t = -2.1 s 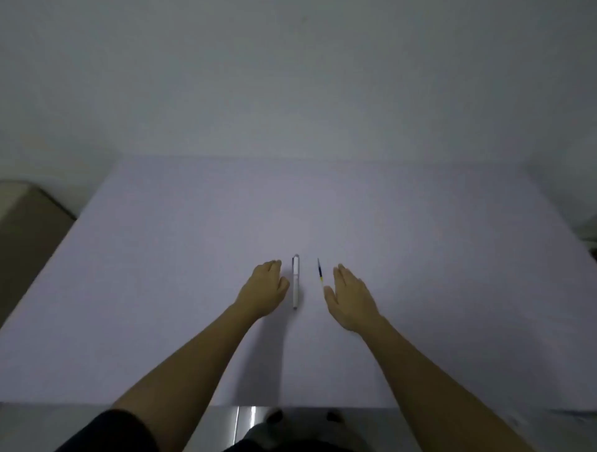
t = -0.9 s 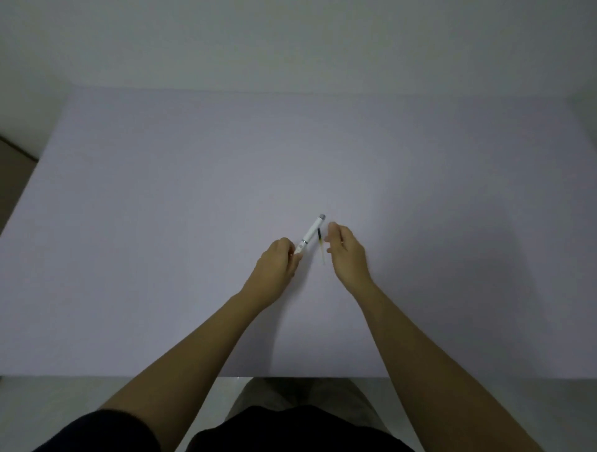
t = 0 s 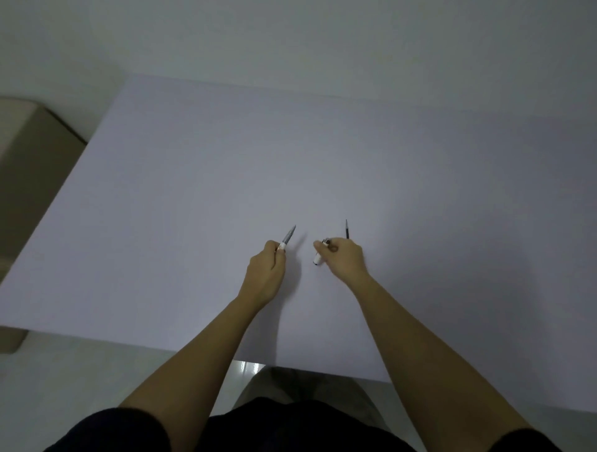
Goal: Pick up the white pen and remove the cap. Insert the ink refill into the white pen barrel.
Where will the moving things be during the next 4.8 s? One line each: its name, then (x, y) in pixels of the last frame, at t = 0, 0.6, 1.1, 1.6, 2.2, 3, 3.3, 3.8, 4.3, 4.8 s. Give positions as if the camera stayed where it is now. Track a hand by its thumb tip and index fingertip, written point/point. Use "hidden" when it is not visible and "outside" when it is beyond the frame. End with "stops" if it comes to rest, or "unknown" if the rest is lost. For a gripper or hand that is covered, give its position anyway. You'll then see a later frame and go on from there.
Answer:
white pen barrel: (281, 249) (276, 245) (305, 243) (315, 243) (323, 239) (322, 243) (322, 245) (318, 243) (314, 244) (311, 244)
silver pen tip section: (289, 235) (286, 229) (320, 227) (334, 228) (343, 223) (343, 229) (345, 231) (340, 228) (335, 226) (332, 226)
left hand: (280, 247)/(282, 259) (277, 241)/(279, 254) (308, 241)/(306, 252) (319, 242)/(319, 247) (315, 235)/(323, 255) (313, 241)/(316, 253) (316, 244)/(317, 256) (313, 243)/(315, 254) (308, 242)/(312, 253) (305, 243)/(310, 255)
right hand: (317, 243)/(322, 257) (311, 243)/(324, 239) (317, 221)/(316, 229) (326, 225)/(322, 228) (336, 220)/(331, 216) (340, 227)/(334, 226) (339, 227)/(333, 231) (333, 227)/(327, 226) (329, 227)/(326, 224) (326, 224)/(322, 223)

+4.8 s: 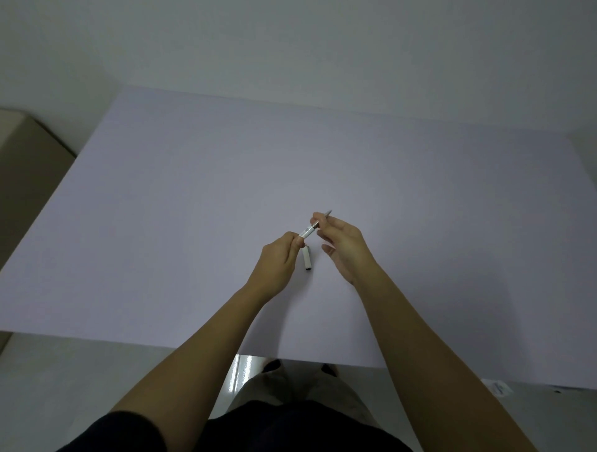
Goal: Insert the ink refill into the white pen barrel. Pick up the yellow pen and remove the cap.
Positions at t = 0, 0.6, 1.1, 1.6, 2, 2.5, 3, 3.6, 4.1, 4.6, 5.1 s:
white pen barrel: (304, 235) (304, 239) (307, 237) (305, 235) (306, 237) (304, 244) (303, 242) (284, 247) (279, 242) (316, 234) (310, 240)
silver pen tip section: (323, 219) (323, 223) (325, 221) (322, 218) (323, 221) (337, 208) (321, 217) (323, 244) (318, 256) stops
white ink refill: hidden hidden hidden hidden hidden (319, 228) (310, 232) (293, 233) (286, 229) (325, 222) (363, 241)
left hand: (299, 235)/(303, 247) (298, 239)/(303, 252) (299, 238)/(304, 251) (298, 237)/(303, 251) (298, 238)/(303, 251) (297, 245)/(304, 254) (302, 239)/(309, 240) (288, 239)/(294, 246) (282, 235)/(288, 242) (323, 226)/(327, 233) (315, 235)/(318, 244)
right hand: (317, 217)/(313, 217) (316, 222)/(308, 219) (318, 219)/(313, 222) (316, 216)/(311, 218) (316, 216)/(312, 220) (333, 204)/(328, 201) (319, 215)/(312, 211) (316, 250)/(326, 250) (317, 254)/(323, 257) (332, 212)/(331, 208) (360, 220)/(364, 218)

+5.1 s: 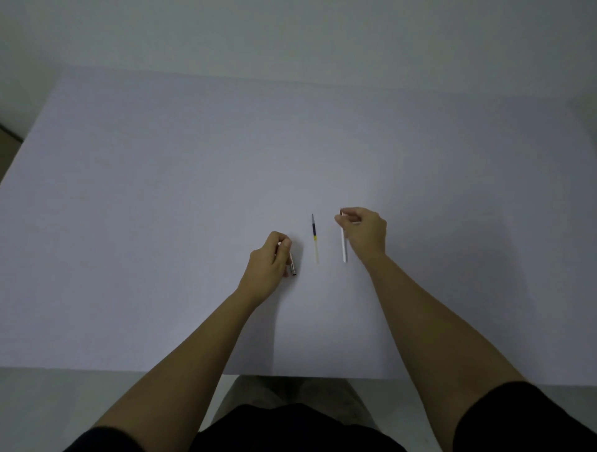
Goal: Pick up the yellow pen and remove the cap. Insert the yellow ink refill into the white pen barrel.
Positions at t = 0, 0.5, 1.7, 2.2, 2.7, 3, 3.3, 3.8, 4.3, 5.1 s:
white pen barrel: (281, 245) (280, 235) (294, 231) (290, 229) (282, 222) (275, 222) (269, 219) (262, 222) (274, 229) (273, 225)
silver pen tip section: (293, 267) (293, 267) (293, 267) (293, 267) (293, 267) (293, 267) (293, 267) (298, 249) (311, 186) (294, 196)
white ink refill: (343, 240) (338, 228) (332, 237) (332, 237) (332, 237) (332, 237) (332, 237) (332, 237) hidden hidden
yellow and black ink refill: (315, 239) (315, 239) (323, 188) (310, 201) (292, 207) (283, 207) (277, 202) (270, 205) (284, 214) (282, 212)
left hand: (285, 240)/(290, 249) (283, 229)/(288, 235) (301, 229)/(297, 231) (298, 228)/(297, 226) (278, 226)/(283, 223) (272, 226)/(277, 224) (265, 225)/(270, 221) (259, 226)/(264, 224) (270, 233)/(276, 231) (270, 228)/(275, 225)
right hand: (338, 216)/(344, 212) (332, 224)/(338, 224) (329, 180)/(330, 173) (317, 191)/(318, 183) (302, 196)/(296, 198) (293, 199)/(289, 198) (298, 239)/(302, 236) (301, 247)/(304, 246) (315, 180)/(316, 175) (297, 192)/(298, 184)

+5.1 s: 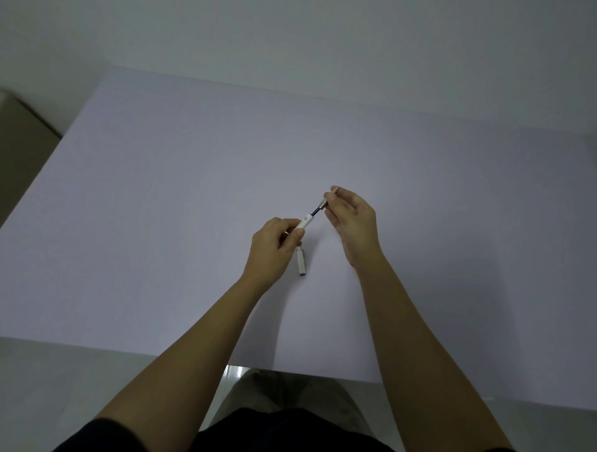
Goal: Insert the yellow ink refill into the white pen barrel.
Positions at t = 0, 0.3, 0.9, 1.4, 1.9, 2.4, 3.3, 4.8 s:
right hand: (327, 196)/(329, 189) (330, 198)/(331, 191) (323, 203)/(325, 198) (318, 206)/(318, 202) (322, 203)/(317, 211) (327, 198)/(317, 201) (332, 195)/(324, 194) (329, 195)/(326, 199)

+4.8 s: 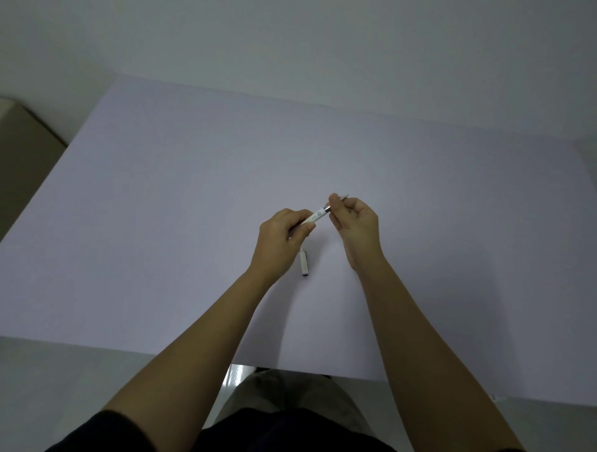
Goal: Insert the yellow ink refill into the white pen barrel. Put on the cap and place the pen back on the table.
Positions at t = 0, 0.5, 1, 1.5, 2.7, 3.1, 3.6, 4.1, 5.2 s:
white pen barrel: (311, 219) (311, 216) (311, 214) (311, 212) (275, 202) (283, 227) (286, 227) (290, 223) (305, 250)
white pen cap: (304, 263) (304, 263) (304, 263) (304, 263) (302, 249) (325, 202) (319, 198) (313, 205) (310, 227)
silver pen tip section: (336, 203) (333, 200) (335, 197) (333, 197) (292, 184) (301, 211) (303, 213) hidden hidden
left hand: (309, 221)/(314, 218) (310, 218)/(314, 214) (310, 217)/(315, 214) (309, 216)/(313, 212) (273, 205)/(277, 209) (282, 229)/(283, 239) (283, 229)/(285, 232) (288, 224)/(289, 225) (306, 250)/(298, 257)
right hand: (332, 196)/(329, 200) (335, 195)/(329, 188) (334, 193)/(330, 191) (333, 192)/(329, 189) (303, 254)/(306, 247) (331, 200)/(329, 198) (323, 198)/(322, 192) (316, 206)/(322, 192) (323, 272)/(334, 250)

